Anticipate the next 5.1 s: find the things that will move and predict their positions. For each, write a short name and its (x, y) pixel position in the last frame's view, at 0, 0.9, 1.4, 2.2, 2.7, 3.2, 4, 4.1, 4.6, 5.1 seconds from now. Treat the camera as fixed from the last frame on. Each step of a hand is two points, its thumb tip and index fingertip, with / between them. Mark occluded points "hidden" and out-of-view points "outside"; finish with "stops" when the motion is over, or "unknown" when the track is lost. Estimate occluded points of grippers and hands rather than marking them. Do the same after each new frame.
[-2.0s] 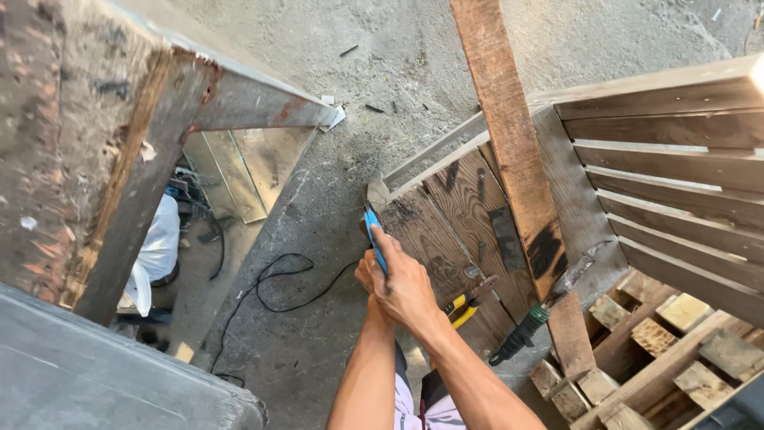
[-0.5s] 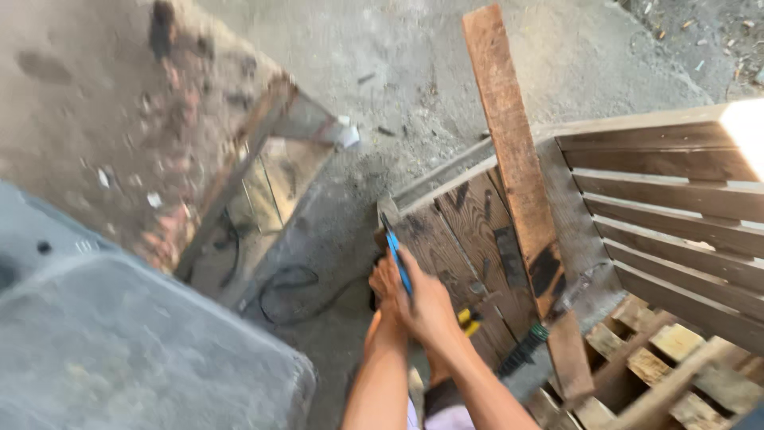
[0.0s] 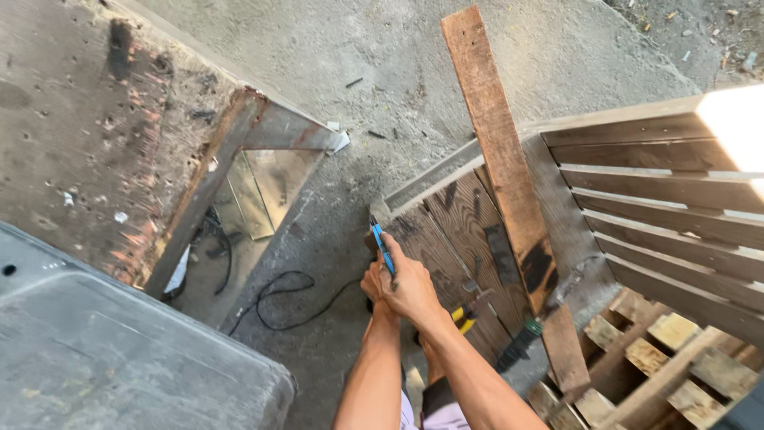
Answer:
blue-handled mini hacksaw: (381, 242) (387, 252) (395, 241) (387, 241) (389, 234) (395, 252) (384, 270) (375, 247) (383, 260) (390, 269)
thin black plastic strip: (371, 236) (389, 233) (396, 235) (369, 229) (367, 224) (368, 232) (383, 238) (379, 228) (377, 238) (366, 236)
left hand: (395, 259)/(389, 261) (399, 252)/(396, 258) (411, 260)/(405, 264) (399, 249)/(392, 259) (408, 252)/(396, 247) (395, 258)/(392, 266) (395, 262)/(392, 267) (397, 264)/(395, 269) (396, 262)/(394, 272) (386, 256)/(387, 275)
right hand: (387, 280)/(389, 244) (392, 274)/(395, 241) (403, 268)/(404, 236) (392, 284)/(395, 243) (400, 283)/(402, 242) (398, 285)/(399, 240) (387, 289)/(386, 249) (388, 286)/(391, 249) (388, 293)/(387, 249) (393, 291)/(397, 246)

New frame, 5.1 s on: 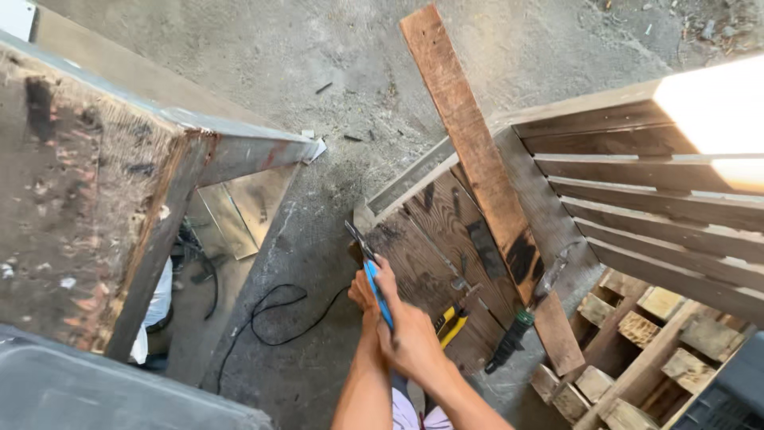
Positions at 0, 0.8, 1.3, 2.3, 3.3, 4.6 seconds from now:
blue-handled mini hacksaw: (372, 276) (375, 264) (373, 256) (372, 248) (359, 231) (374, 255)
thin black plastic strip: (357, 242) (357, 244) (367, 241) (401, 226) (342, 210) (360, 233)
left hand: (378, 261)/(380, 279) (388, 264)/(389, 283) (394, 266)/(393, 274) (413, 259)/(412, 263) (378, 239)/(372, 236) (387, 252)/(384, 257)
right hand: (377, 297)/(377, 254) (386, 305)/(385, 255) (388, 296)/(382, 254) (382, 280)/(385, 248) (374, 291)/(372, 241) (382, 289)/(378, 244)

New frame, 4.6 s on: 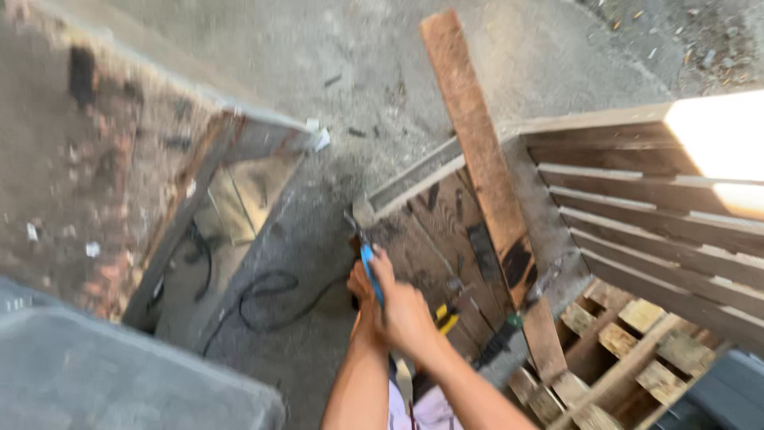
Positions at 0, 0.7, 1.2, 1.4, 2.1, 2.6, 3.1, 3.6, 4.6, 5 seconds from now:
blue-handled mini hacksaw: (369, 263) (375, 265) (368, 251) (362, 248) (361, 254) (365, 246) (365, 243) (362, 242) (364, 247) (358, 238)
thin black plastic strip: (355, 235) (384, 235) (394, 225) (390, 228) (345, 227) (343, 222) (352, 228) stops
left hand: (380, 255)/(378, 260) (396, 247)/(397, 258) (402, 250)/(402, 257) (399, 250)/(397, 255) (366, 242)/(367, 261) (363, 236)/(363, 257) (382, 248)/(383, 268) (384, 249)/(384, 268) (381, 245)/(377, 254) (379, 249)/(370, 249)
right hand: (375, 297)/(373, 252) (383, 292)/(376, 248) (379, 285)/(376, 246) (374, 281)/(370, 242) (368, 280)/(366, 233) (375, 282)/(374, 230) (373, 283)/(372, 240) (369, 278)/(368, 238) (375, 283)/(368, 233) (377, 277)/(370, 235)

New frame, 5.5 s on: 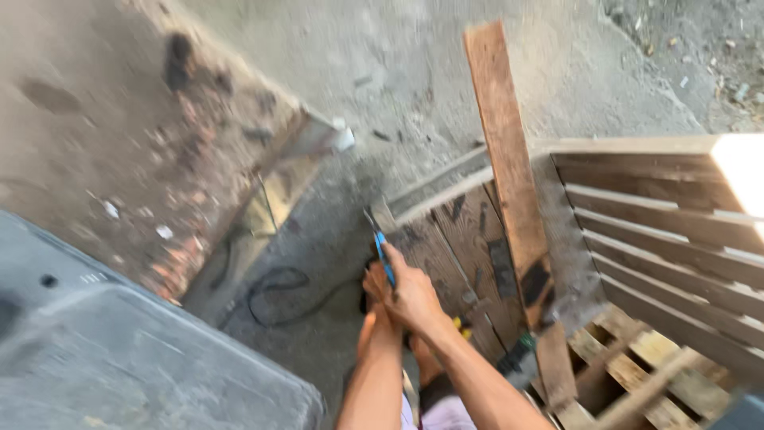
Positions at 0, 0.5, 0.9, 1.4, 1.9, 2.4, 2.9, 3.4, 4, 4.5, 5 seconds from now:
blue-handled mini hacksaw: (382, 247) (381, 234) (383, 249) (376, 247) (377, 240) (368, 241) (369, 259) (372, 246) (377, 262) (376, 245) (381, 248)
thin black plastic strip: (374, 229) (364, 214) (371, 231) (382, 232) (390, 227) (365, 224) (347, 231) (353, 226) (358, 234) (360, 230) (372, 233)
left hand: (399, 262)/(396, 264) (392, 251)/(388, 264) (395, 253)/(387, 256) (404, 258)/(399, 259) (412, 255)/(409, 264) (381, 258)/(381, 257) (375, 248)/(364, 243) (386, 252)/(376, 256) (379, 257)/(377, 270) (389, 251)/(387, 266) (392, 254)/(384, 255)
right hand: (390, 288)/(391, 245) (390, 288)/(392, 241) (395, 289)/(393, 244) (384, 277)/(383, 241) (382, 281)/(385, 249) (372, 281)/(374, 237) (372, 283)/(372, 236) (376, 281)/(376, 237) (383, 286)/(382, 243) (383, 284)/(381, 238) (390, 282)/(387, 243)

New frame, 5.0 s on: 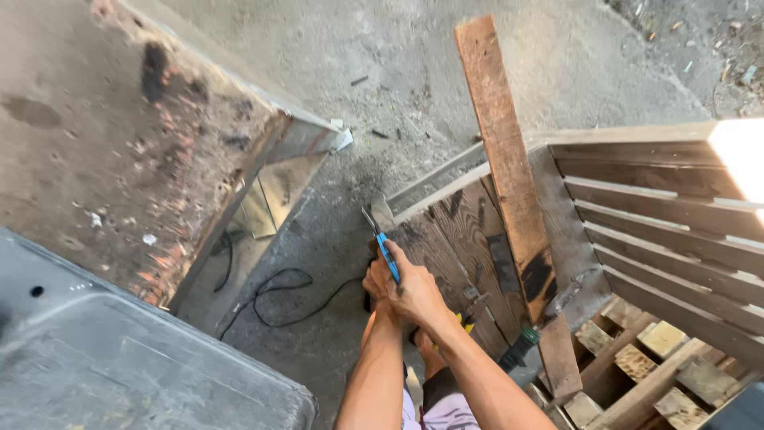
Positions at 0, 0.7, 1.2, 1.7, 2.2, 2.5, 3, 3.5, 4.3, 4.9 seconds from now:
blue-handled mini hacksaw: (383, 246) (389, 262) (391, 255) (397, 249) (402, 253) (400, 250) (397, 248) (396, 259) (393, 244) (399, 244)
thin black plastic strip: (372, 228) (395, 227) (386, 223) (387, 223) (386, 229) (384, 222) (382, 220) (375, 214) (369, 205) (370, 201)
left hand: (392, 250)/(385, 251) (412, 249)/(406, 255) (405, 253)/(401, 257) (408, 255)/(401, 256) (406, 261)/(399, 251) (380, 203)/(375, 212) (376, 199)/(374, 208) (370, 193)/(369, 204) (367, 191)/(365, 201) (366, 187)/(364, 199)
right hand: (392, 281)/(390, 241) (398, 292)/(394, 249) (405, 295)/(400, 250) (409, 290)/(407, 247) (414, 294)/(410, 250) (414, 292)/(408, 250) (405, 290)/(403, 246) (412, 310)/(408, 262) (408, 301)/(405, 256) (411, 300)/(411, 258)

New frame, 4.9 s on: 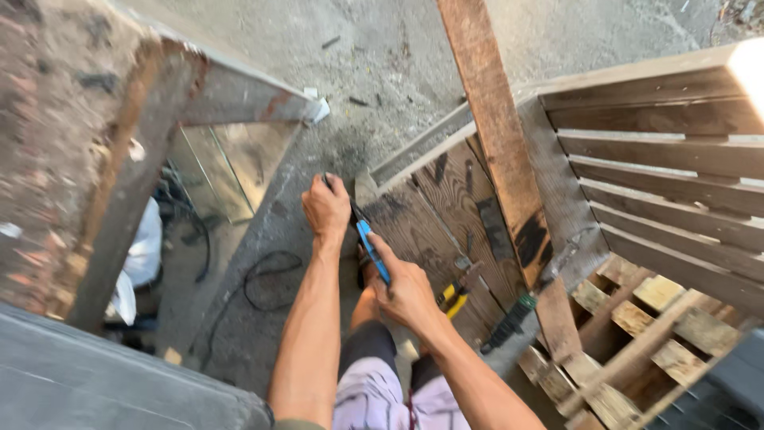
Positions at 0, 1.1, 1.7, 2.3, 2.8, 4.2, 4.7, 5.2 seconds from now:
blue-handled mini hacksaw: (366, 235) (373, 259) (368, 259) (368, 262) (359, 235) (359, 228) (369, 240) (368, 244)
thin black plastic strip: (338, 195) (338, 202) (333, 199) (332, 200) (327, 191) (314, 178) (314, 171) (315, 172)
left hand: (332, 181)/(332, 193) (328, 172)/(327, 183) (324, 172)/(324, 182) (324, 174)/(323, 185) (329, 173)/(320, 179) (303, 151)/(318, 164) (301, 146)/(313, 160) (303, 140)/(311, 148)
right hand: (385, 291)/(379, 248) (382, 282)/(374, 237) (378, 288)/(368, 238) (383, 292)/(371, 244) (382, 279)/(370, 238) stops

